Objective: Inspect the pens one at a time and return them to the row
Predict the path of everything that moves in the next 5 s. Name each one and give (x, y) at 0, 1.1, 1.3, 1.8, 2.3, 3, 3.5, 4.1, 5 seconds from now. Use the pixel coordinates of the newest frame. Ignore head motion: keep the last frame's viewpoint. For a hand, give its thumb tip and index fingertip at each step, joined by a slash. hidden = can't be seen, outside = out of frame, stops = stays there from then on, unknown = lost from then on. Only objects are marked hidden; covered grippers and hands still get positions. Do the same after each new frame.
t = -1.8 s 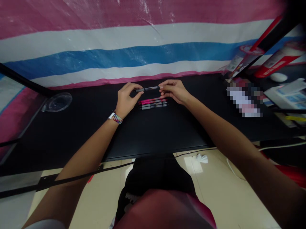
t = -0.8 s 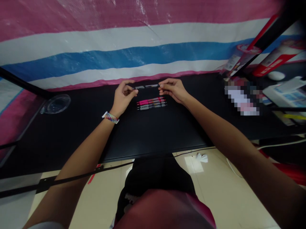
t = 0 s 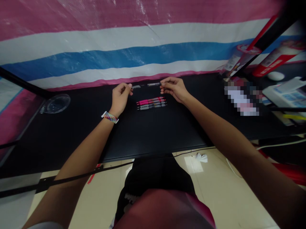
grey and black pen: (149, 85) (148, 87) (147, 87) (147, 87) (148, 88) (148, 86) (149, 85) (149, 85) (150, 96)
left hand: (133, 83)/(130, 92) (138, 88)/(136, 91) (137, 86)/(135, 93) (139, 88)/(136, 82) (141, 90)/(139, 90) (140, 89)/(138, 87) (140, 89)/(139, 87) (141, 89)/(139, 88) (141, 99)/(143, 98)
right hand: (159, 83)/(163, 83) (158, 85)/(162, 84) (157, 85)/(161, 84) (157, 86)/(161, 85) (157, 86)/(160, 85) (163, 81)/(158, 79) (164, 79)/(158, 78) (163, 78)/(159, 78) (161, 95)/(159, 96)

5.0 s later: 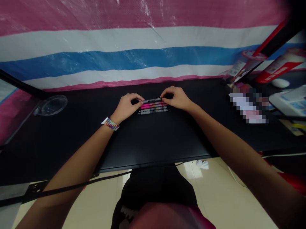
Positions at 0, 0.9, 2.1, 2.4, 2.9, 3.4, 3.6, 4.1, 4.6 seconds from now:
grey and black pen: (153, 101) (153, 108) stops
grey and black pen: (153, 111) (153, 111) (154, 121) (154, 125) (154, 97) (150, 94) (150, 95) (149, 97) (149, 99)
left hand: (142, 103)/(145, 102) (139, 96)/(141, 94) (142, 108)/(144, 106) (143, 109)/(146, 107) (149, 99)/(152, 96) (145, 97)/(146, 93) (144, 97)/(145, 95) (143, 99)/(145, 99) (145, 101)/(146, 100)
right hand: (164, 100)/(161, 100) (167, 95)/(163, 90) (159, 124)/(154, 125) (159, 125)/(156, 127) (160, 96)/(159, 94) (160, 93)/(160, 91) (159, 93)/(158, 93) stops

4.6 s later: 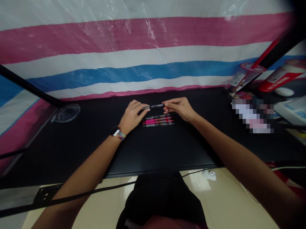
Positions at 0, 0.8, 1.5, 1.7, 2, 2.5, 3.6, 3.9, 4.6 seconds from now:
grey and black pen: (154, 107) (154, 107) (155, 104) (154, 103) (155, 103) (156, 100) (154, 105) stops
left hand: (150, 110)/(151, 108) (150, 111)/(151, 112) (146, 106)/(145, 105) (144, 105)/(143, 105) (144, 106)/(143, 104) (140, 100)/(139, 106) (145, 105)/(146, 100) (145, 105)/(145, 98) (146, 107)/(147, 104)
right hand: (163, 104)/(162, 103) (163, 105)/(162, 103) (167, 102)/(166, 100) (167, 101)/(166, 100) (167, 101)/(166, 100) (170, 99)/(170, 97) (166, 103)/(165, 101) stops

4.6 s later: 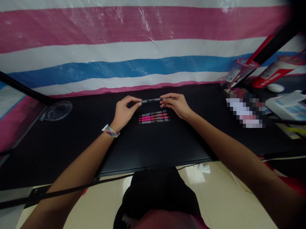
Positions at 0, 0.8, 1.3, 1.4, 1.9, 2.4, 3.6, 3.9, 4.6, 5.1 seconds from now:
grey and black pen: (151, 101) (151, 99) (152, 97) (152, 97) (152, 98) (153, 97) (154, 111) stops
grey and black pen: (154, 122) (154, 122) (154, 122) (154, 122) (154, 122) (154, 122) (154, 122) (154, 122) (152, 110) (151, 103)
left hand: (141, 104)/(142, 101) (142, 103)/(142, 100) (142, 103)/(142, 100) (142, 103)/(142, 99) (142, 103)/(143, 100) (142, 103)/(144, 101) (144, 110)/(147, 110) (143, 108)/(146, 109) (148, 110)/(147, 113) (144, 106)/(144, 106)
right hand: (162, 100)/(161, 98) (168, 96)/(163, 93) (169, 91)/(163, 91) (169, 90)/(163, 90) (170, 87)/(162, 92) (167, 89)/(162, 94) (165, 109)/(163, 110) (157, 123)/(157, 124) (158, 112)/(157, 113) (162, 100)/(161, 101)

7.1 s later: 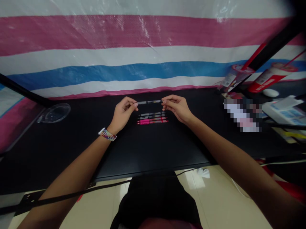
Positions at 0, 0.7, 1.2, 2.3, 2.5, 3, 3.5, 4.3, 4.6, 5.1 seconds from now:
grey and black pen: (149, 102) (153, 99) (150, 103) (150, 103) (150, 103) (151, 101) (151, 102) (151, 101) (152, 105) (152, 111)
left hand: (139, 104)/(136, 105) (133, 101)/(133, 99) (139, 105)/(137, 106) (141, 106)/(141, 104) (141, 105)/(140, 103) (141, 106)/(141, 103) (142, 105)/(141, 103) (141, 106)/(141, 103) (142, 107)/(143, 105) (142, 112)/(145, 111)
right hand: (162, 102)/(162, 100) (168, 98)/(169, 95) (162, 102)/(162, 100) (162, 104)/(162, 102) (165, 101)/(158, 98) (167, 99)/(159, 97) (167, 100)/(160, 98) (167, 95)/(159, 96) (162, 104)/(159, 104) (165, 109)/(161, 110)

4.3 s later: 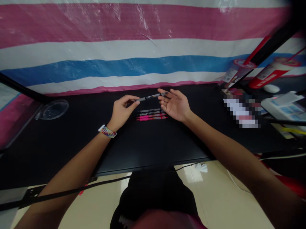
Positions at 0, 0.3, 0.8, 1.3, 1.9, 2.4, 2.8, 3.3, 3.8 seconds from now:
grey and black pen: (150, 97) (151, 101) (151, 108) stops
pink pen: (152, 118) (152, 118) (152, 118) (152, 118) (151, 119) (152, 120) (152, 120) (150, 105) (147, 101)
left hand: (140, 102)/(140, 99) (141, 104)/(142, 101) (142, 108)/(144, 107) (140, 108)/(143, 108) (139, 106)/(142, 106) (139, 106)/(142, 105) (146, 111)/(146, 111) (141, 103)/(140, 107) (141, 104)/(141, 101)
right hand: (166, 91)/(158, 92) (162, 100)/(159, 100) (164, 105)/(161, 106) (164, 106)/(161, 107) (152, 120)/(152, 122) (152, 122)/(149, 122) (153, 119)/(150, 121) (155, 102)/(155, 105) (158, 101)/(158, 99)

